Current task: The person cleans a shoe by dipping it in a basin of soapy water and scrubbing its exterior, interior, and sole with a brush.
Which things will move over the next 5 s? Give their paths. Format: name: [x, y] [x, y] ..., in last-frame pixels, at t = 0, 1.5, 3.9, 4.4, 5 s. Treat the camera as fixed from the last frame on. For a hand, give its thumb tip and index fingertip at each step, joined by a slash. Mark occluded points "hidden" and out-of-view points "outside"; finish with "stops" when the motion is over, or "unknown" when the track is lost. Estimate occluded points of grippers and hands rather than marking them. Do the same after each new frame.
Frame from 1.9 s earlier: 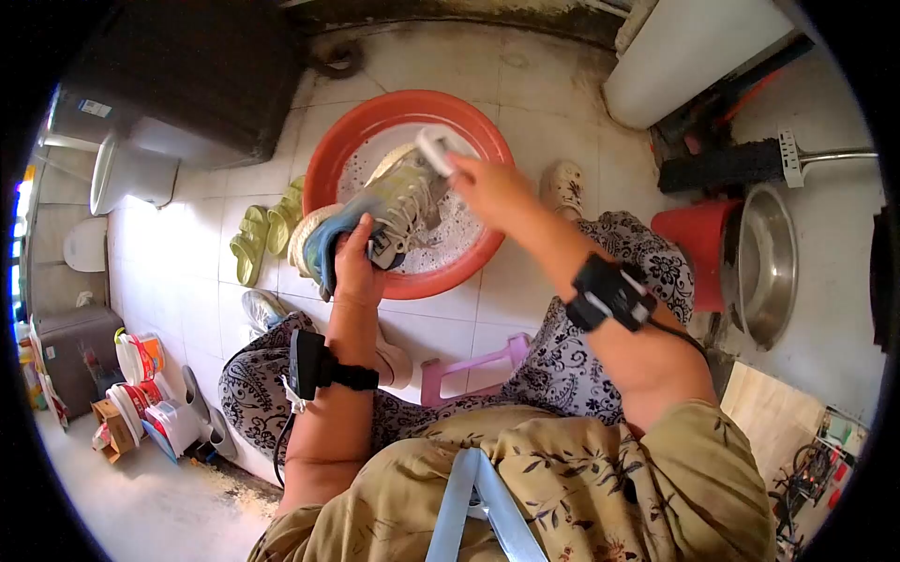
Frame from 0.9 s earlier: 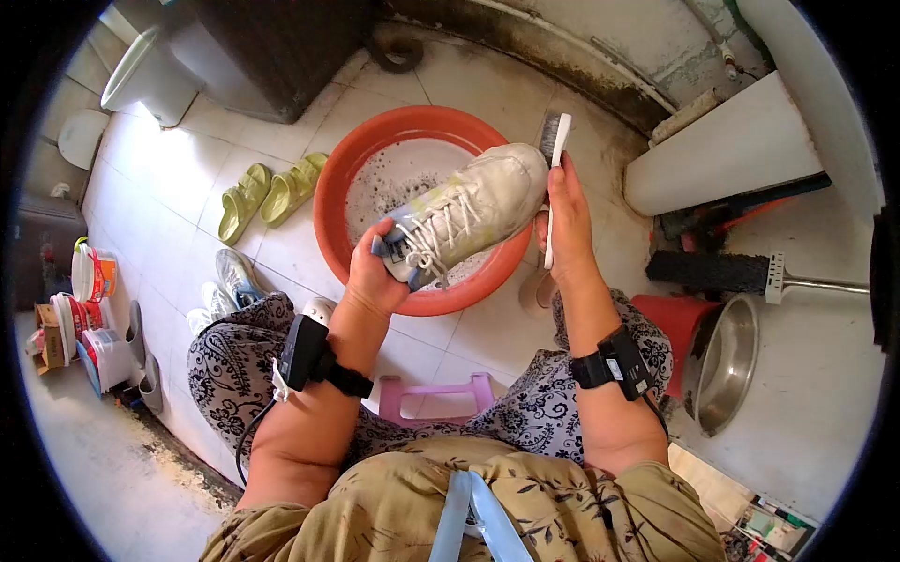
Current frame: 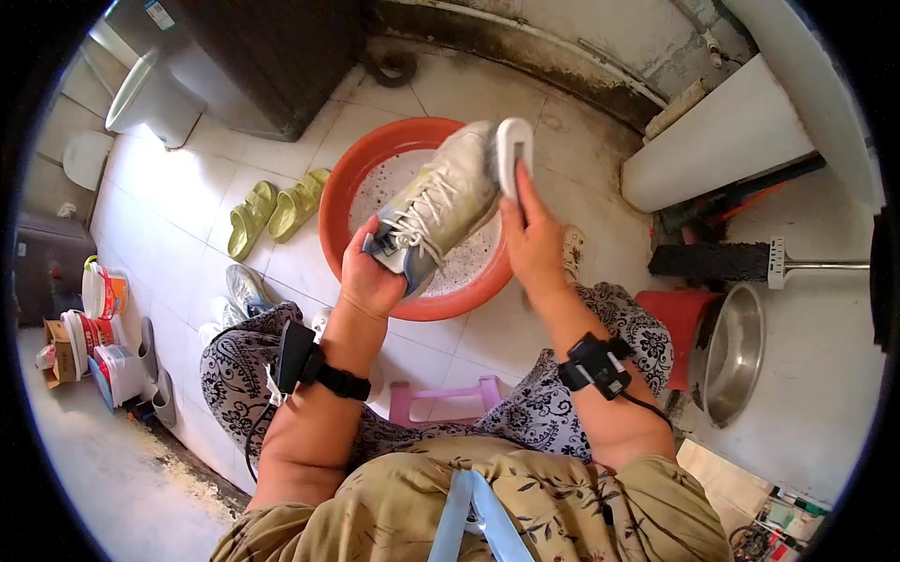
grey and blue sneaker: [437, 205] [441, 196] hidden hidden [440, 228]
white scrub brush: [516, 177] [501, 174] hidden hidden [416, 266]
right hand: [495, 207]/[508, 170] [479, 222]/[491, 177] unknown

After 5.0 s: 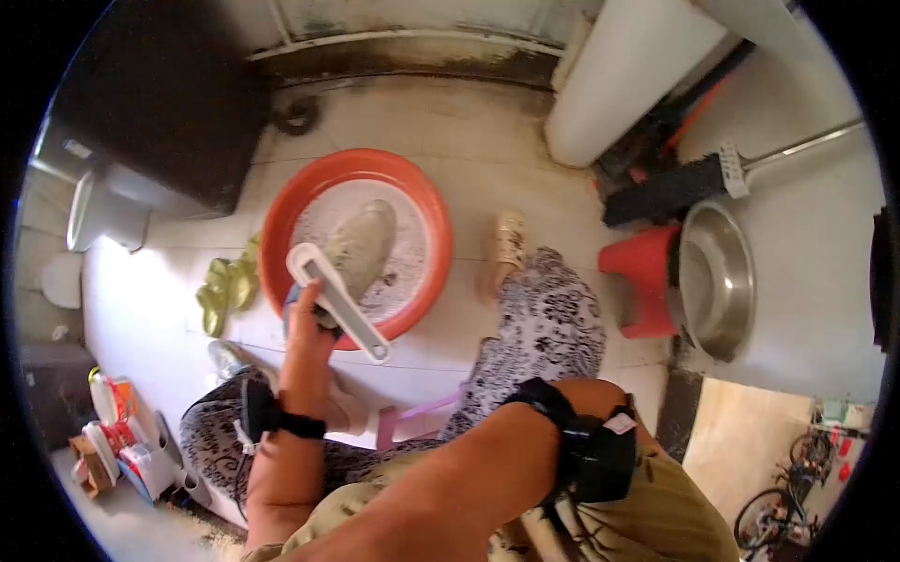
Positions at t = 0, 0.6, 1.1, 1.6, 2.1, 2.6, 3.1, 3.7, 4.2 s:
grey and blue sneaker: [349, 260] [312, 269] [289, 275] [295, 277] [310, 269] [297, 275] [324, 268] stops
white scrub brush: [337, 301] [334, 289] [385, 216] [330, 253] [328, 250] [336, 240] [301, 297] [321, 272] [316, 279]
left hand: [330, 275]/[336, 268] [322, 279]/[326, 270] [301, 280]/[311, 266] [325, 289]/[331, 283] [340, 295]/[338, 282] [337, 290]/[334, 276] [347, 297]/[343, 281] stops

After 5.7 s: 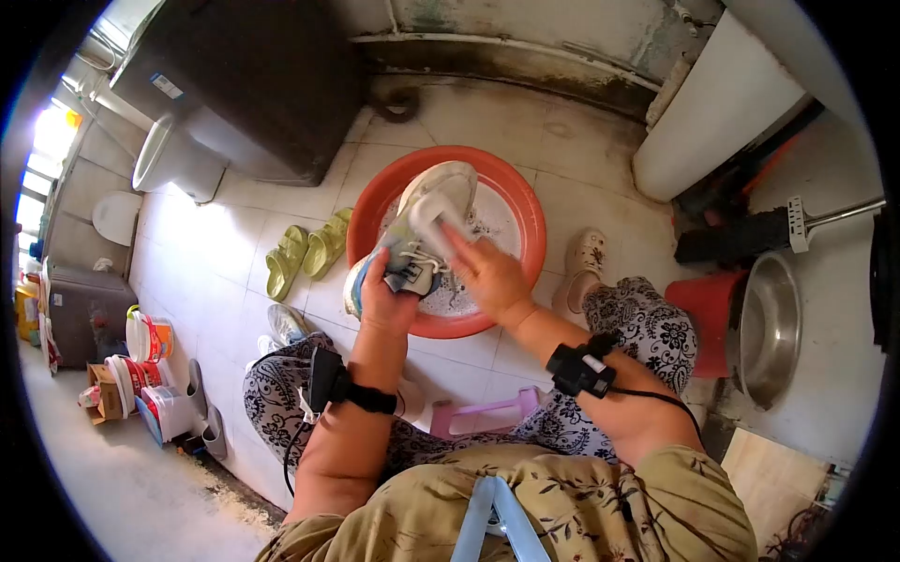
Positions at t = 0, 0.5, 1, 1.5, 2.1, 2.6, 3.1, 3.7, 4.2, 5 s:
grey and blue sneaker: [413, 236] [413, 246] [433, 236] [424, 234] [426, 264] [437, 236] [444, 246] [438, 225] [435, 236] [451, 247]
white scrub brush: [447, 240] [436, 251] [449, 246] [465, 240] [498, 215] [532, 205] [522, 191] [510, 186] stops
left hand: [391, 246]/[408, 230] [407, 252]/[420, 238] [388, 249]/[411, 235] [379, 247]/[408, 232] [400, 260]/[425, 248] [409, 243]/[420, 233] [429, 253]/[430, 261] [420, 223]/[427, 230] [436, 232]/[437, 236] [428, 236]/[434, 246]
right hand: [455, 255]/[450, 221] [453, 254]/[445, 222] [459, 250]/[455, 217] [471, 246]/[474, 211] [509, 216]/[515, 192] [521, 195]/[528, 168] [516, 193]/[524, 177] [502, 191]/[510, 170] [505, 187]/[512, 165] [507, 183]/[516, 167]

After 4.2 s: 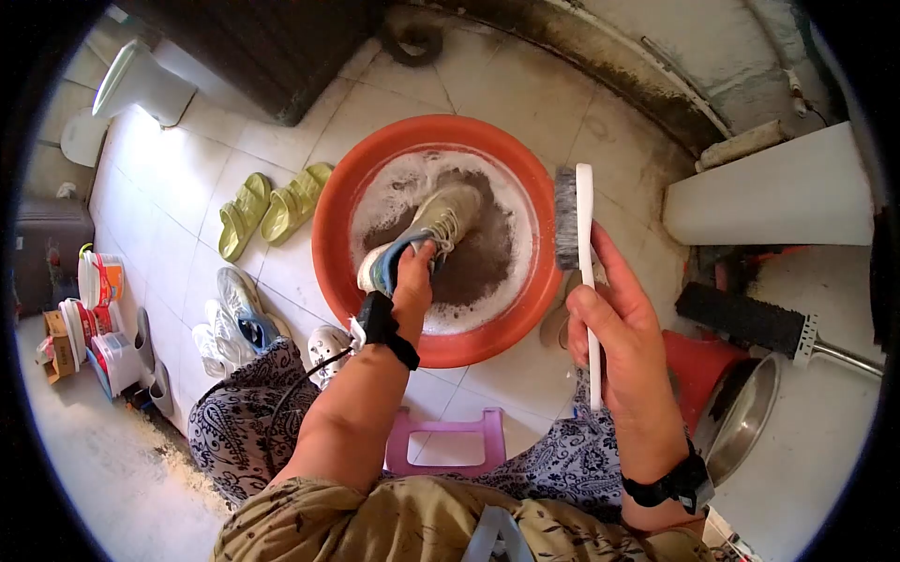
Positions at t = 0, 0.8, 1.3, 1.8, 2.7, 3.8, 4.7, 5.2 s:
grey and blue sneaker: [429, 236] [442, 238] [446, 216] [482, 213] [519, 196] [528, 206] stops
white scrub brush: [584, 275] [586, 263] [596, 279] [581, 225] [643, 202] [652, 231] [662, 244] [670, 223]
left hand: [432, 235]/[430, 233] [417, 220]/[421, 230] [395, 223]/[430, 219] [422, 216]/[464, 214] [430, 210]/[455, 230] [408, 197]/[426, 185] [416, 200]/[436, 203] [430, 204]/[462, 236]
right hand: [582, 291]/[590, 232] [584, 280]/[591, 230] [566, 283]/[569, 265] [547, 216]/[566, 194] [579, 200]/[616, 168] [677, 197]/[657, 170] [678, 190]/[648, 177] [647, 181]/[653, 181]

